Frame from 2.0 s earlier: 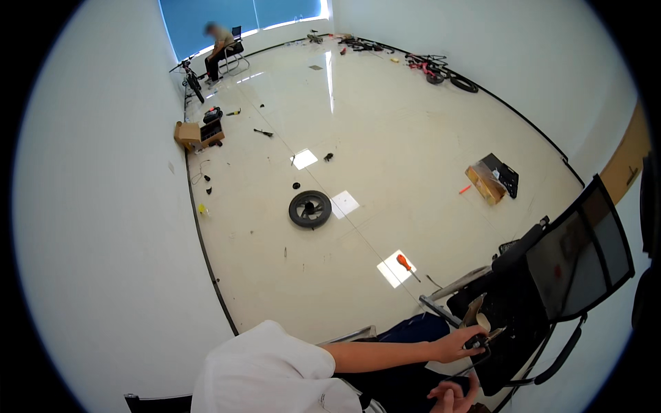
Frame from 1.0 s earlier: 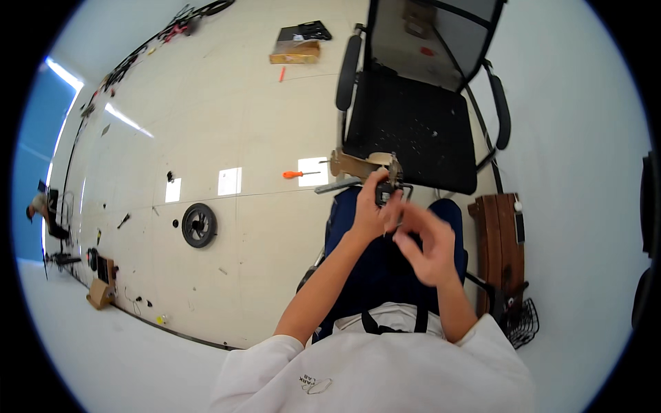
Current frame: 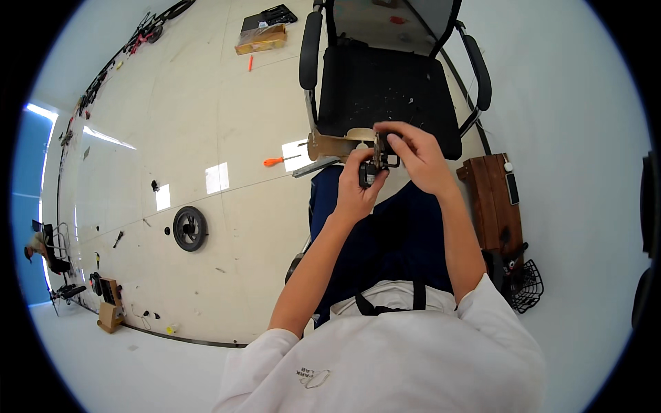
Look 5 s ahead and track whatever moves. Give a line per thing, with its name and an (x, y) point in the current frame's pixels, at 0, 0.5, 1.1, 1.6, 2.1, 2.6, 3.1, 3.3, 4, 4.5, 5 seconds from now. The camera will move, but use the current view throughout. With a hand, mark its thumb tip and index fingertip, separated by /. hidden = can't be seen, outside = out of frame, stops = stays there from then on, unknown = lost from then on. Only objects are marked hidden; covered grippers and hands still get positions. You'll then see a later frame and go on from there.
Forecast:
tan metal bike fork with black brake caliper: (360, 145) (351, 143) (354, 142) (349, 141) (351, 141) (356, 141) (359, 137) (343, 141) (328, 148) (335, 143) (347, 146)
black L-shaped hex key: (396, 157) (386, 167) (390, 128) (382, 136) (389, 134) (391, 132) (396, 116) (396, 125) (394, 155) (392, 176) (369, 208)
left hand: (384, 173)/(375, 155) (377, 169)/(364, 153) (383, 167)/(372, 148) (377, 161)/(365, 147) (379, 163)/(367, 148) (386, 167)/(375, 150) (384, 157)/(373, 144) (359, 153)/(350, 144) (343, 162)/(339, 153) (355, 156)/(339, 141) (376, 162)/(352, 136)
right hand: (393, 142)/(384, 128) (385, 205)/(371, 164) (389, 132)/(389, 112) (385, 155)/(383, 146) (385, 157)/(383, 152) (376, 115)/(376, 136) (398, 69)/(409, 104) (356, 73)/(367, 101) (339, 98)/(350, 136) (388, 166)/(393, 188) (360, 177)/(366, 199)

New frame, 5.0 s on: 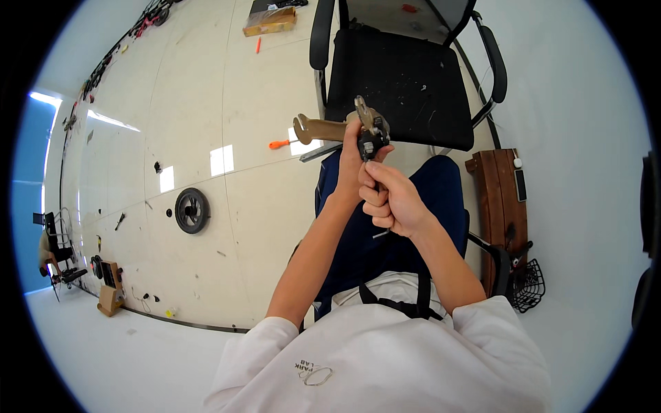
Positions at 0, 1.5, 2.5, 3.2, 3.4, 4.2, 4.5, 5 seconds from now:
tan metal bike fork with black brake caliper: (357, 128) (379, 128) (388, 125) (359, 133) stops
black L-shaped hex key: (379, 193) (402, 185) (427, 160) (417, 103) (408, 101) (410, 103) (414, 113) (409, 97)
left hand: (387, 147)/(363, 118) (408, 152)/(394, 117) (419, 126)/(396, 97) (391, 127)/(353, 108) (399, 130)/(354, 110) (396, 123)/(353, 110) (378, 117)/(354, 109) (393, 121)/(354, 111)
right hand: (371, 160)/(376, 184) (398, 156)/(383, 166) (425, 158)/(418, 171) (424, 84)/(417, 111) (416, 81)/(408, 109) (420, 84)/(403, 104) (431, 86)/(418, 108) (419, 79)/(406, 101)

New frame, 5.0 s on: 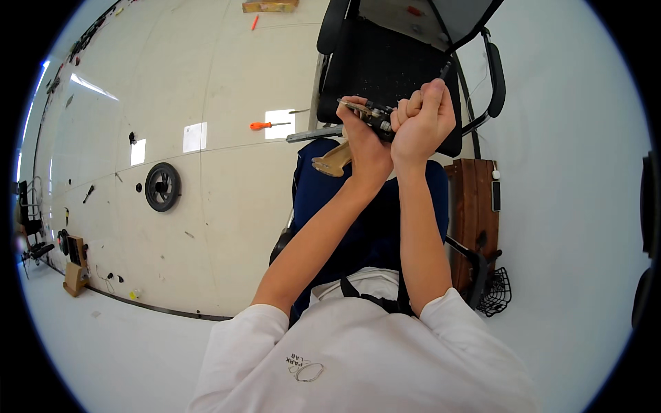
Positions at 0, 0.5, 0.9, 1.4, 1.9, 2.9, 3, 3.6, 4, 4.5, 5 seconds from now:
tan metal bike fork with black brake caliper: (364, 124) (373, 135) (372, 134) (364, 127) (367, 133) (339, 114) (339, 116) (345, 116) (351, 120) (346, 120) (336, 114)
black L-shaped hex key: (424, 98) (435, 123) (433, 120) (394, 173) (408, 173) (400, 105) (399, 105) (404, 102) (409, 102) (406, 97) (412, 125)
left hand: (399, 119)/(362, 102) (410, 133)/(373, 110) (406, 134)/(375, 111) (398, 117)/(371, 105) (400, 121)/(369, 108) (372, 109)/(337, 90) (373, 110)/(337, 90) (376, 113)/(342, 94) (382, 116)/(347, 97) (382, 114)/(345, 96) (368, 104)/(334, 94)
right hand: (437, 83)/(421, 101) (452, 102)/(439, 114) (447, 95)/(440, 123) (376, 155)/(393, 164) (388, 163)/(398, 168) (402, 79)/(409, 107) (400, 79)/(407, 106) (404, 76)/(409, 100) (411, 73)/(417, 104) (375, 81)/(392, 115) (393, 100)/(398, 138)

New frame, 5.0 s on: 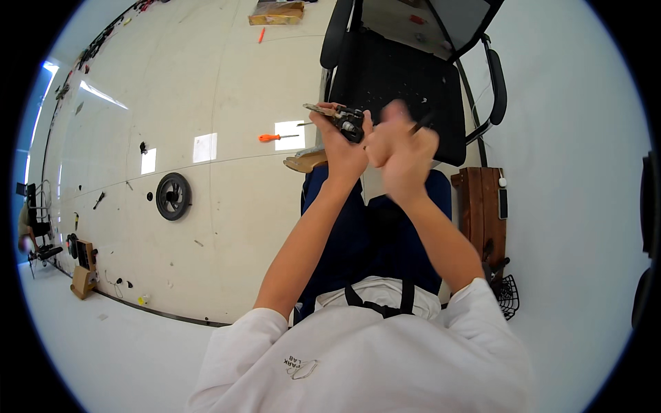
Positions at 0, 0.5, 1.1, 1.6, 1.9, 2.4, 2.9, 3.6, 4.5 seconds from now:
tan metal bike fork with black brake caliper: (339, 127) (344, 131) (355, 138) (360, 140) (359, 139) (356, 137) (357, 137) stops
black L-shaped hex key: (408, 137) (401, 119) (411, 121) (378, 175) (422, 147) (406, 162) (411, 124) stops
left hand: (369, 116)/(336, 107) (373, 124)/(339, 109) (388, 131)/(355, 115) (394, 127)/(359, 118) (394, 128)/(362, 117) (389, 126)/(354, 110) (391, 134)/(354, 111) (390, 131)/(353, 112) (390, 126)/(357, 110)
right hand: (389, 114)/(396, 151) (402, 87)/(406, 119) (413, 88)/(418, 118) (359, 165)/(379, 168) (437, 114)/(435, 154) (401, 160)/(408, 171) (428, 93)/(420, 124) (430, 87)/(421, 119) (423, 76)/(419, 84)

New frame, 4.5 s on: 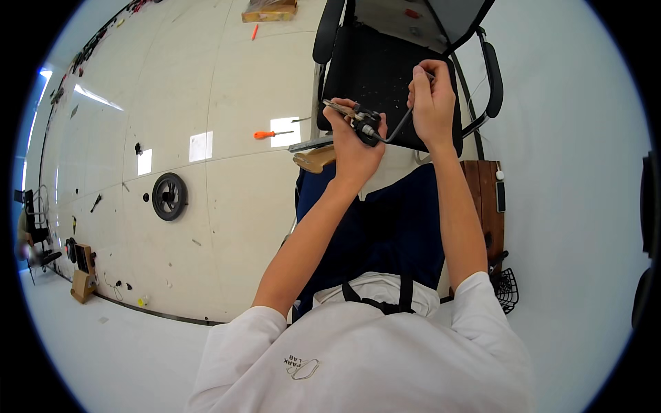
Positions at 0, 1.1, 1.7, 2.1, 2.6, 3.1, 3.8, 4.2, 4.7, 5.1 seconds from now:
tan metal bike fork with black brake caliper: (353, 127) (360, 103) (393, 116) (400, 115) (400, 120) (397, 129) (383, 112) (381, 114) (391, 103) (394, 84)
black L-shaped hex key: (407, 114) (386, 122) (412, 112) (444, 117) (464, 115) (431, 83) (413, 74) (396, 85) (405, 69) (417, 60)
left hand: (385, 120)/(351, 105) (387, 106)/(357, 84) (407, 108)/(390, 78) (420, 99)/(399, 76) (410, 110)/(406, 88) (407, 119)/(398, 97) (384, 103)/(377, 73) (380, 101)/(365, 73) (391, 91)/(371, 63) (398, 71)/(380, 42)
right hand: (418, 69)/(414, 78) (388, 125)/(384, 137) (413, 116)/(403, 125) (439, 138)/(436, 155) (461, 126)/(475, 140) (430, 47)/(432, 65) (416, 75)/(423, 62) (398, 84)/(402, 83) (410, 72)/(412, 70) (430, 58)/(415, 61)

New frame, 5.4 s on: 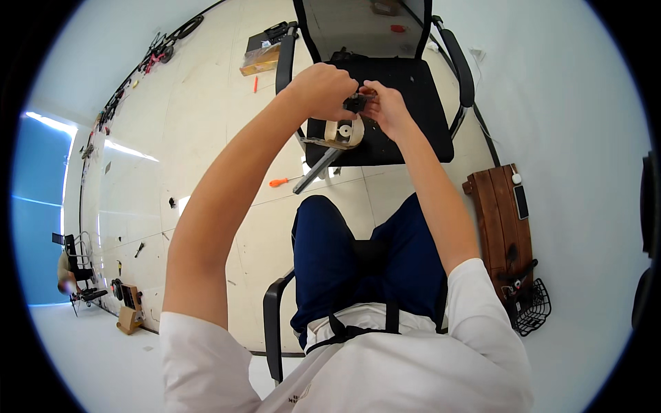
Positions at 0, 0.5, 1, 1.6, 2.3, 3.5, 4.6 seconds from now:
tan metal bike fork with black brake caliper: (342, 128) (341, 130) (339, 129) (341, 138) (336, 148) (318, 172) (304, 167)
black L-shaped hex key: (367, 96) (367, 99) (359, 95) (367, 107) (368, 115) (388, 166) (385, 205)
left hand: (350, 118)/(337, 96) (349, 119)/(337, 96) (346, 122)/(325, 98) (350, 132)/(335, 108) (339, 141)/(328, 114) (324, 167)/(309, 146) (311, 152)/(286, 137)
right hand: (366, 81)/(361, 93) (381, 87)/(376, 93) (364, 77)/(358, 82) (371, 88)/(364, 92) (376, 117)/(374, 110) (391, 141)/(388, 152) (385, 192)/(378, 194)

